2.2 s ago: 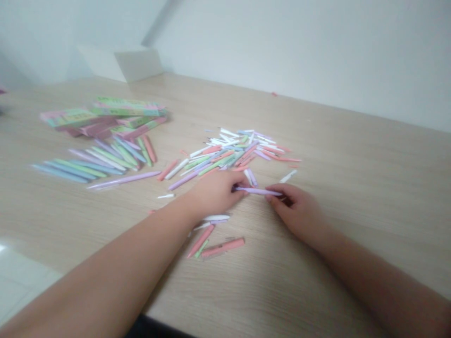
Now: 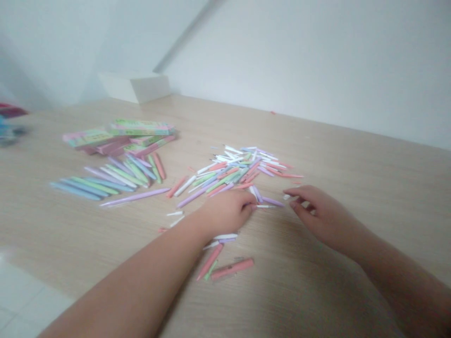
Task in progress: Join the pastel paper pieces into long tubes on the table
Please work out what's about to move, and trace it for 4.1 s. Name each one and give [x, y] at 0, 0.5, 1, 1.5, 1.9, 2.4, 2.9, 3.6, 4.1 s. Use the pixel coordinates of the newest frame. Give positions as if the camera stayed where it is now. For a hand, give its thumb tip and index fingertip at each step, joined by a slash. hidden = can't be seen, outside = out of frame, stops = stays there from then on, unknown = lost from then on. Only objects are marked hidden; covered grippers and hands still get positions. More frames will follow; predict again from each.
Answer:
purple pen section with white refill: [255, 206] [255, 205] [255, 204] [254, 202] [255, 194] [251, 188] [253, 191] [256, 207] [255, 206]
purple pen barrel: [266, 172] [264, 170] [274, 197] [276, 200] [274, 201] [267, 195] [280, 196] [291, 215] [304, 214]
left hand: [255, 206]/[254, 209] [254, 206]/[256, 210] [254, 205]/[255, 208] [253, 203]/[254, 208] [254, 194]/[257, 200] [252, 188]/[253, 197] [254, 191]/[258, 196] [256, 209]/[254, 215] [255, 207]/[254, 212]
right hand: [292, 202]/[285, 193] [267, 172]/[264, 175] [283, 202]/[272, 197] [278, 206]/[270, 199] [278, 207]/[270, 198] [263, 199]/[251, 192] [273, 195]/[270, 192] [289, 217]/[286, 211] [299, 215]/[298, 211]

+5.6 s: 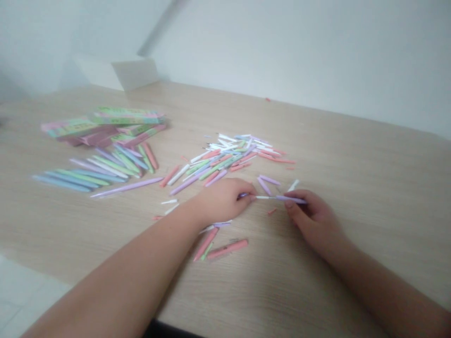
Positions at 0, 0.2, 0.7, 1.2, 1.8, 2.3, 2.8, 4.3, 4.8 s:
purple pen section with white refill: [253, 196] [253, 196] [255, 202] [258, 206] [258, 205] [258, 209] [259, 209] [258, 206] [258, 206]
purple pen barrel: [291, 199] [292, 200] [282, 205] [281, 209] [282, 207] [279, 211] [278, 213] [279, 209] [278, 209]
left hand: [252, 197]/[255, 203] [253, 198]/[255, 202] [257, 203]/[259, 204] [266, 215]/[258, 207] [262, 210]/[263, 212] [264, 213]/[265, 213] [264, 214]/[265, 213] [262, 211]/[263, 211] [262, 210]/[262, 211]
right hand: [286, 202]/[286, 199] [286, 200]/[285, 198] [277, 208]/[274, 203] [277, 212]/[272, 206] [276, 210]/[272, 203] [274, 212]/[268, 215] [280, 216]/[281, 223] [287, 217]/[284, 213] [289, 217]/[286, 210]

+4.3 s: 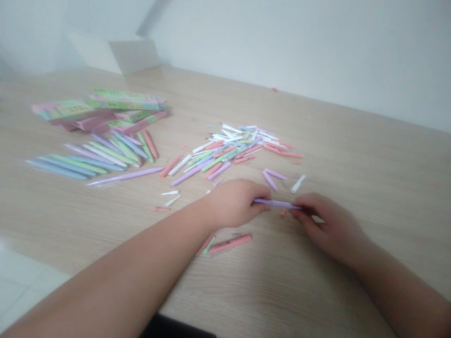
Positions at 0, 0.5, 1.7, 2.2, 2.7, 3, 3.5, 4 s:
purple pen section with white refill: [263, 201] [262, 200] [263, 202] [263, 200] [266, 198] [265, 197] [222, 143] [121, 147]
purple pen barrel: [285, 205] [284, 204] [286, 207] [283, 205] [289, 202] [288, 200] [238, 136] [136, 149]
left hand: [268, 206]/[268, 206] [268, 205]/[266, 206] [271, 208]/[268, 206] [271, 206]/[267, 205] [276, 202]/[265, 205] [277, 202]/[265, 204] [219, 150]/[225, 139] [110, 149]/[127, 143]

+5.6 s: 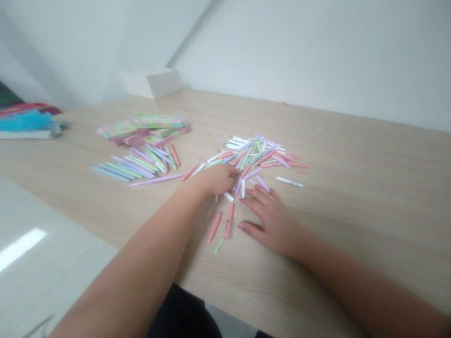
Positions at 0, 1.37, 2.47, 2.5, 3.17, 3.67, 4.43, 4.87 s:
left hand: [233, 178]/[241, 177] [202, 163]/[204, 162] [209, 151]/[209, 152] [210, 152]/[210, 153] [260, 200]/[265, 194] [265, 205]/[268, 200] stops
right hand: [242, 225]/[240, 202] [203, 194]/[201, 195] [230, 178]/[229, 180] [231, 176]/[231, 178] [277, 212]/[276, 208] [273, 209]/[278, 209] stops

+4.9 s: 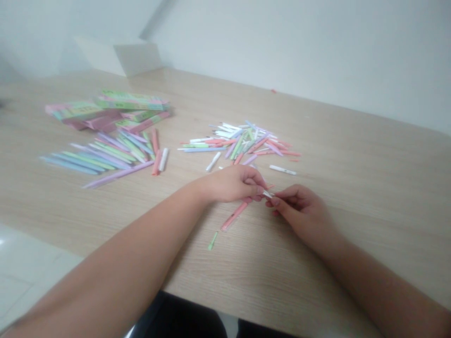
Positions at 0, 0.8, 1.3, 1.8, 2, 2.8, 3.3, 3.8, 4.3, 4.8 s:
short white tapered pen piece: [268, 194] [269, 194] [268, 193] [268, 194] [269, 194] [267, 184] [260, 175] [259, 179] hidden hidden
white pen barrel: [283, 170] [283, 170] [283, 170] [283, 170] [283, 170] [283, 170] [279, 170] [276, 185] [276, 181] [289, 183]
left hand: [264, 193]/[266, 191] [265, 189]/[265, 189] [264, 189]/[266, 189] [264, 190]/[266, 190] [266, 192]/[266, 192] [269, 187]/[268, 188] [258, 178]/[262, 177] [256, 179]/[262, 180] [268, 184]/[271, 164] [263, 177]/[265, 169]
right hand: [270, 199]/[276, 200] [272, 199]/[277, 200] [272, 198]/[278, 200] [272, 199]/[278, 200] [271, 200]/[276, 201] [286, 188]/[284, 180] [279, 171]/[276, 173] [277, 189]/[272, 188] [279, 186]/[273, 185] [288, 182]/[284, 180]

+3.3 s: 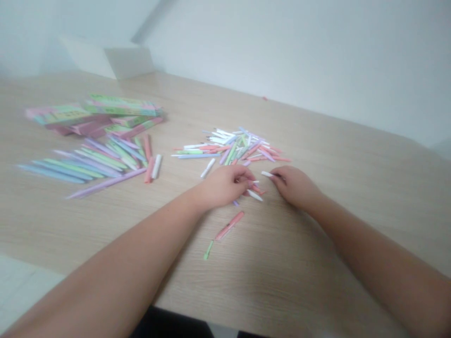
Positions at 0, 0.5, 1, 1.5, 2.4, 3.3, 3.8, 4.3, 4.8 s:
white pen barrel: [271, 176] [268, 191] [268, 188] [281, 189] [248, 162] [219, 143] [218, 150] stops
pile of pastel pen parts: [236, 147] [236, 147] [236, 147] [236, 147] [236, 147] [239, 151] [229, 159] stops
left hand: [251, 185]/[255, 184] [250, 186]/[255, 186] [261, 191]/[263, 171] [256, 184]/[258, 176] [246, 171]/[242, 174] [215, 152]/[220, 154] [215, 157]/[216, 162] stops
right hand: [271, 177]/[268, 179] [270, 195]/[265, 194] [271, 193]/[266, 191] [279, 189]/[276, 186] [247, 247]/[250, 193] [256, 126]/[255, 126] [221, 142]/[216, 138] [298, 186]/[301, 166] [261, 181]/[263, 158]

